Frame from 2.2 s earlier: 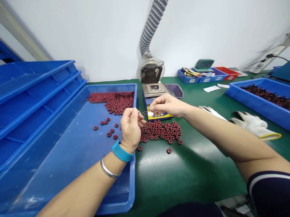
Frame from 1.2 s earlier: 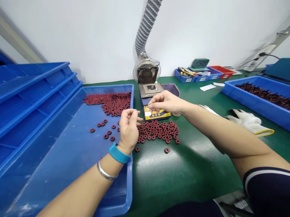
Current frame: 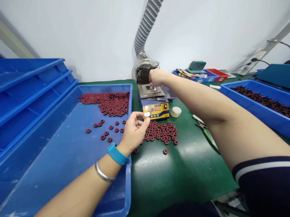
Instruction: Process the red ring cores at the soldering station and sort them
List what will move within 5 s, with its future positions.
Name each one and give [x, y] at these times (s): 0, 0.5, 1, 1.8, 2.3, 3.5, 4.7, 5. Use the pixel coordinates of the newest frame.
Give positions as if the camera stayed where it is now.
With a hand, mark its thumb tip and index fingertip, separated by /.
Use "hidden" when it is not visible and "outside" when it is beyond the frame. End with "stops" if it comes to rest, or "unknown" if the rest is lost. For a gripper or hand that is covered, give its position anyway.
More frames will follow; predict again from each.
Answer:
red ring core: [150, 84] [148, 109] [118, 120] hidden hidden hidden hidden hidden
red ring core: hidden hidden hidden [178, 137] [177, 109] [156, 97] [150, 82] [152, 79]
left hand: [150, 119]/[145, 117] [154, 118]/[148, 117] [123, 125]/[122, 124] [124, 126]/[119, 124] [156, 138]/[152, 133] [135, 106]/[136, 124] [159, 128]/[153, 134] [159, 128]/[153, 132]
right hand: [153, 85]/[150, 79] [148, 110]/[149, 107] [175, 132]/[174, 127] [179, 147]/[179, 141] [178, 112]/[176, 108] [154, 99]/[155, 97] [150, 81]/[152, 78] [149, 80]/[154, 80]

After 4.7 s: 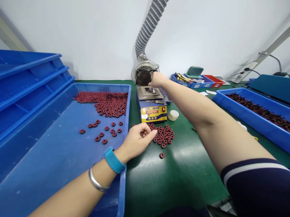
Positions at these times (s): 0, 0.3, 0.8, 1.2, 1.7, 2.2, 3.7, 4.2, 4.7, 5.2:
red ring core: [150, 84] [152, 82] [156, 128] [97, 124] hidden hidden hidden hidden hidden hidden
red ring core: hidden hidden hidden hidden hidden [173, 136] [174, 144] [172, 115] [156, 120] [160, 100]
left hand: [158, 131]/[151, 137] [158, 131]/[151, 136] [164, 131]/[155, 131] [101, 124]/[100, 122] [107, 125]/[100, 125] [135, 126]/[127, 120] [153, 120]/[151, 134] [163, 128]/[157, 134] [155, 126]/[153, 133] [149, 121]/[149, 126]
right hand: [149, 83]/[151, 80] [149, 82]/[154, 82] [156, 134]/[155, 133] [176, 136]/[176, 132] [183, 130]/[182, 129] [174, 139]/[174, 136] [177, 146]/[171, 143] [174, 119]/[170, 113] [158, 124]/[153, 121] [159, 102]/[158, 100]

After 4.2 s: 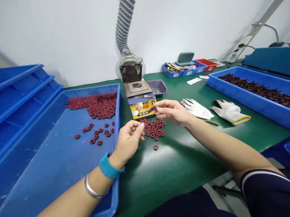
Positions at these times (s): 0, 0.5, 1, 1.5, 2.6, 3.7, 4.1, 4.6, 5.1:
red ring core: [155, 108] [138, 116] [141, 96] [135, 73] [135, 86] [106, 121] [83, 140] [95, 140] hidden
left hand: [146, 123]/[143, 129] [138, 122]/[139, 129] [132, 118]/[134, 122] [140, 121]/[140, 124] [144, 124]/[142, 125] [107, 126]/[107, 124] [83, 143]/[81, 142] [102, 143]/[90, 144] [105, 131]/[93, 127]
right hand: [157, 112]/[154, 107] [140, 120]/[136, 117] [140, 97]/[139, 95] [135, 72]/[137, 72] [135, 83]/[134, 81] [159, 127]/[157, 123] [174, 117]/[174, 116] [170, 120]/[171, 120] [165, 126]/[165, 123]

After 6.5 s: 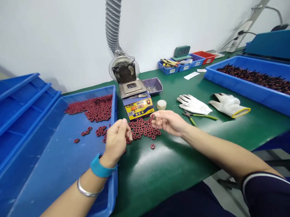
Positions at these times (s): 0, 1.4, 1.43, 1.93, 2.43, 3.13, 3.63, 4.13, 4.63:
red ring core: [153, 117] [124, 109] [124, 108] [131, 75] [130, 80] [124, 78] [126, 120] [80, 136] [90, 128]
left hand: [128, 118]/[128, 132] [117, 118]/[120, 121] [118, 118]/[120, 121] [128, 121]/[127, 121] [131, 122]/[129, 122] [131, 122]/[128, 122] [130, 122]/[128, 123] [83, 139]/[78, 137] [96, 132]/[90, 128]
right hand: [152, 113]/[152, 115] [120, 109]/[126, 111] [120, 108]/[126, 110] [131, 75]/[133, 74] [130, 81]/[130, 75] [122, 78]/[125, 78] [129, 127]/[125, 126] [162, 117]/[162, 114] [160, 122]/[160, 118]

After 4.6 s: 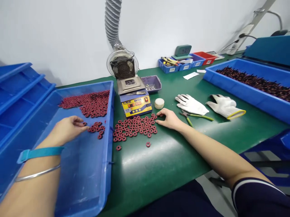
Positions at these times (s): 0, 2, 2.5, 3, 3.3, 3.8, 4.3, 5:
red ring core: [155, 118] [125, 71] [125, 79] [120, 75] [118, 98] [109, 122] [83, 139] [79, 139]
red ring core: hidden hidden hidden hidden hidden hidden [152, 115] [131, 122]
left hand: [90, 128]/[84, 123] [135, 124]/[129, 131] [138, 129]/[133, 134] [137, 128]/[132, 133] [131, 121]/[127, 123] [116, 122]/[110, 122] [85, 136]/[78, 133] [141, 135]/[130, 134]
right hand: [157, 121]/[157, 116] [128, 74]/[128, 73] [128, 79]/[127, 78] [123, 75]/[123, 75] [120, 98]/[124, 96] [149, 116]/[150, 114] [153, 118]/[152, 114] [132, 128]/[133, 122]

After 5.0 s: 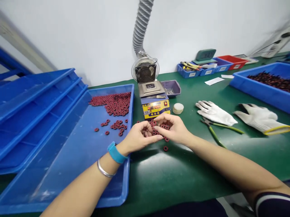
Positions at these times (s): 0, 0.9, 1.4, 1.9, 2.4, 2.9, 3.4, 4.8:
red ring core: [153, 124] [155, 103] [149, 121] [149, 120] [154, 90] [152, 81] [151, 82] [111, 133]
left hand: [163, 137]/[151, 134] [147, 116]/[143, 122] [134, 109]/[133, 120] [146, 117]/[143, 125] [148, 117]/[144, 124] [152, 122]/[148, 126] [153, 123]/[149, 126] [110, 136]/[109, 135]
right hand: [154, 129]/[155, 123] [153, 106]/[156, 103] [148, 124]/[151, 122] [149, 122]/[152, 121] [153, 91]/[154, 92] [153, 82]/[152, 80] [152, 82]/[152, 81] [173, 130]/[172, 125]

